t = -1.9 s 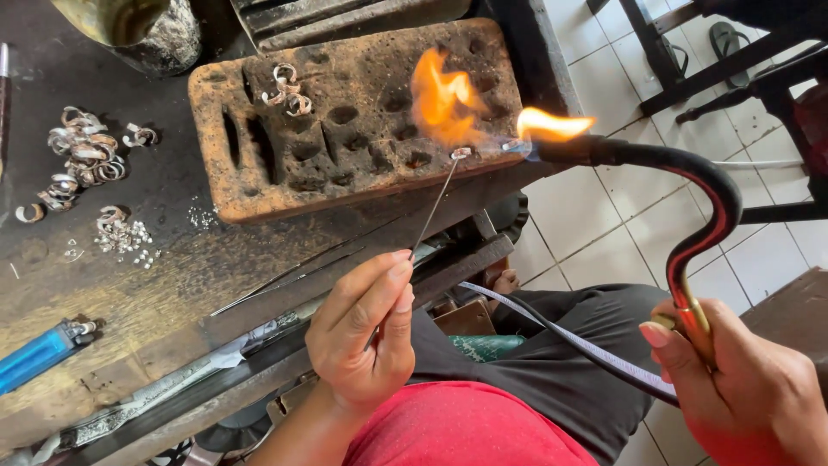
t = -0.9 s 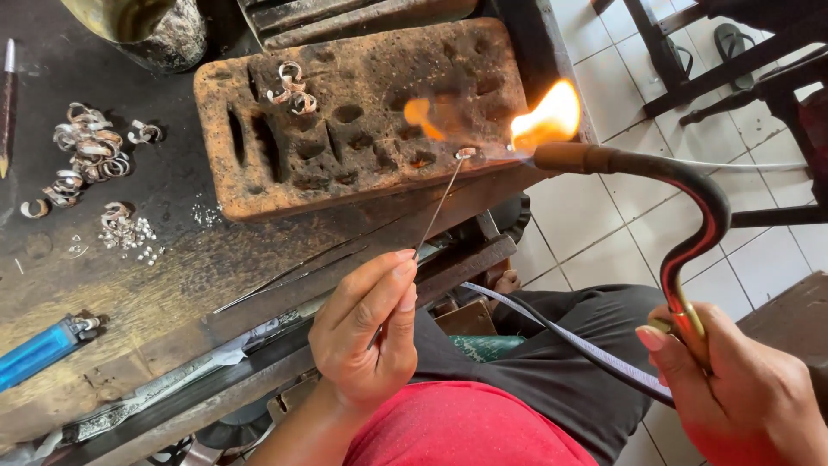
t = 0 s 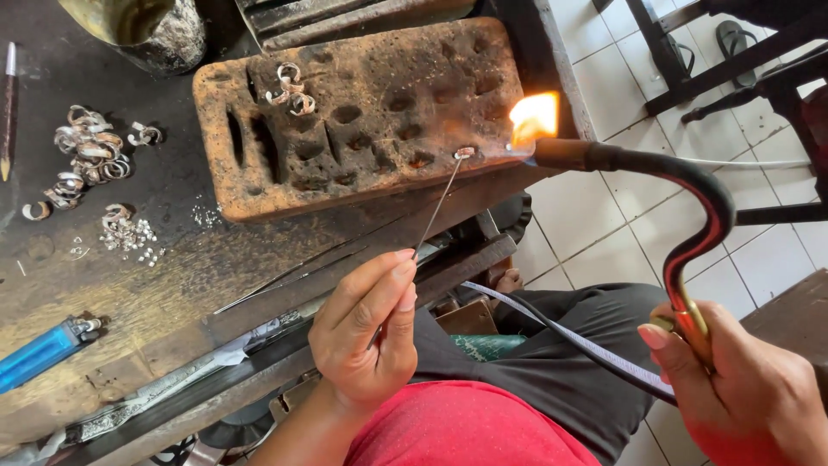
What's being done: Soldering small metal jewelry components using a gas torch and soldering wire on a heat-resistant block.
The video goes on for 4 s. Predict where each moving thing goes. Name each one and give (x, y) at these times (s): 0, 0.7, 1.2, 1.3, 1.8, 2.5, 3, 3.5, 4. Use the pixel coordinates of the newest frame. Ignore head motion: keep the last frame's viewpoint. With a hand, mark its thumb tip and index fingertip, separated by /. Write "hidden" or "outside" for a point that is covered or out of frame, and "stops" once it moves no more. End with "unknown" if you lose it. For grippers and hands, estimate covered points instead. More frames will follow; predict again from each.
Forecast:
gas torch with curved neck: (721, 206) (710, 206) (712, 205) (709, 205) (724, 198) (719, 201) (753, 189) (736, 195) (699, 185)
right hand: (659, 335)/(661, 324) (656, 337)/(663, 328) (655, 335)/(658, 324) (654, 337)/(657, 328) (658, 328)/(657, 324) (655, 326)/(655, 324) (668, 320)/(671, 324) (669, 330)/(675, 325) (663, 329)/(664, 333)

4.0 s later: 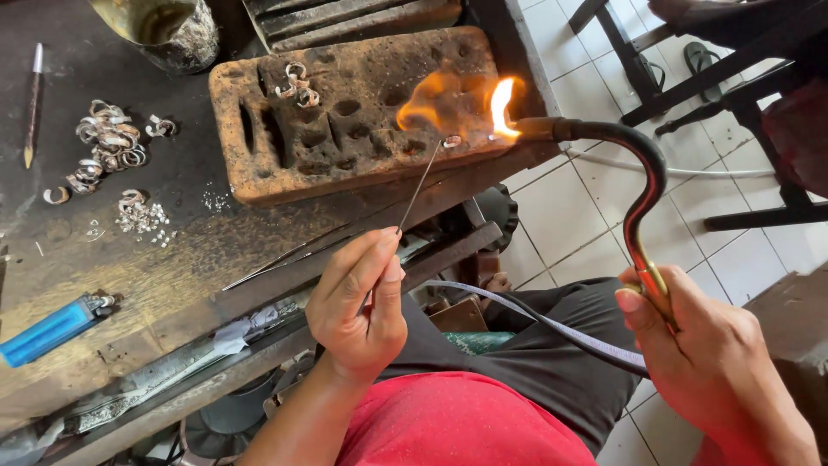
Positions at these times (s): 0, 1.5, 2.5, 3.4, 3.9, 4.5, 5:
gas torch with curved neck: (656, 172) (660, 180) (703, 174) (635, 194) (688, 176) (732, 164) (637, 194)
right hand: (631, 301)/(634, 306) (645, 306)/(656, 318) (660, 305)/(660, 302) (624, 312)/(637, 322) (646, 304)/(653, 315) (659, 300)/(661, 304) (624, 312)/(634, 318)

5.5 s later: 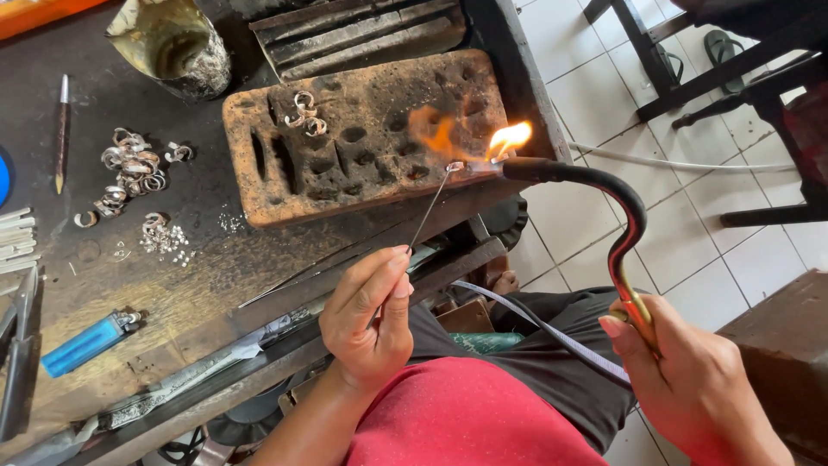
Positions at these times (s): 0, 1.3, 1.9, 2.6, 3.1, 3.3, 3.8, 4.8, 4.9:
gas torch with curved neck: (635, 212) (652, 211) (643, 213) (648, 214) (642, 219) (642, 218) (635, 219) (645, 215) (642, 215)
right hand: (619, 330)/(629, 330) (620, 324)/(622, 327) (616, 327)/(620, 330) (618, 326)/(618, 327) (615, 332)/(634, 349) (615, 330)/(622, 340) (609, 330)/(620, 344) (611, 326)/(617, 336) (609, 328)/(615, 336)

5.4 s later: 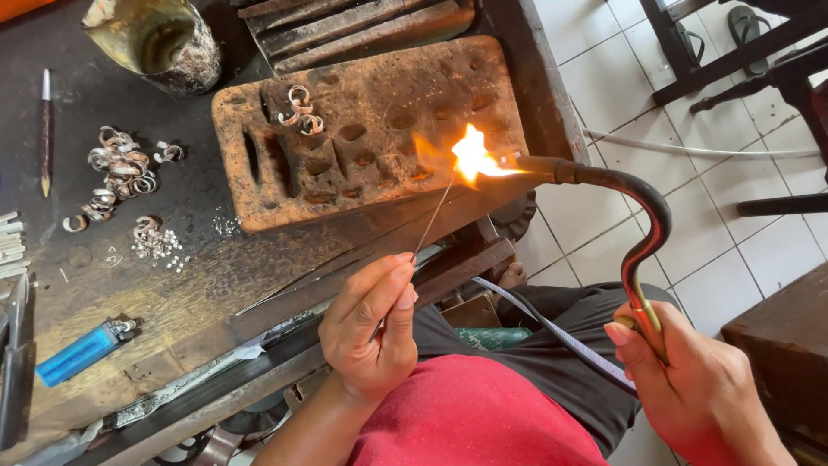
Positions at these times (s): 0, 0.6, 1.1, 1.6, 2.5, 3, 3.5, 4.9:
gas torch with curved neck: (660, 217) (670, 217) (661, 217) (662, 215) outside (763, 145) (700, 150) (673, 165)
thin metal soldering wire: (435, 215) (437, 211) (438, 212) (439, 212) (433, 213) (438, 223) (442, 221) (408, 213)
small silver ring piece: (462, 167) (462, 167) (462, 167) (462, 167) (462, 167) (462, 167) (462, 167) (433, 162)
left hand: (406, 288)/(407, 270) (408, 286)/(410, 268) (410, 287)/(412, 269) (410, 287)/(411, 269) (403, 289)/(407, 271) (407, 297)/(412, 281) (419, 286)/(424, 274) (377, 288)/(386, 270)
right hand: (625, 336)/(629, 338) (627, 336)/(630, 339) (628, 335)/(633, 342) (625, 334)/(630, 334) (659, 307)/(653, 308) (635, 291)/(632, 300) (618, 298)/(613, 307) (612, 305)/(608, 317)

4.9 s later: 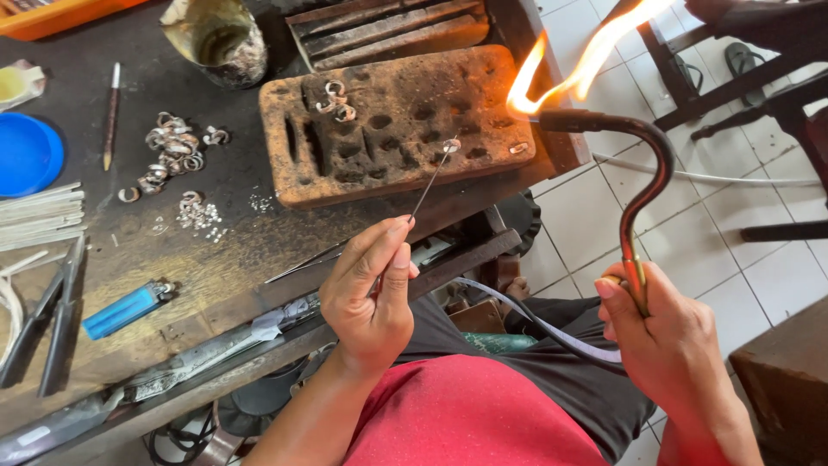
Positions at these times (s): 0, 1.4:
thin metal soldering wire: (430, 183) (278, 143)
small silver ring piece: (450, 146) (313, 102)
left hand: (399, 249)/(408, 232) (275, 156)/(279, 141)

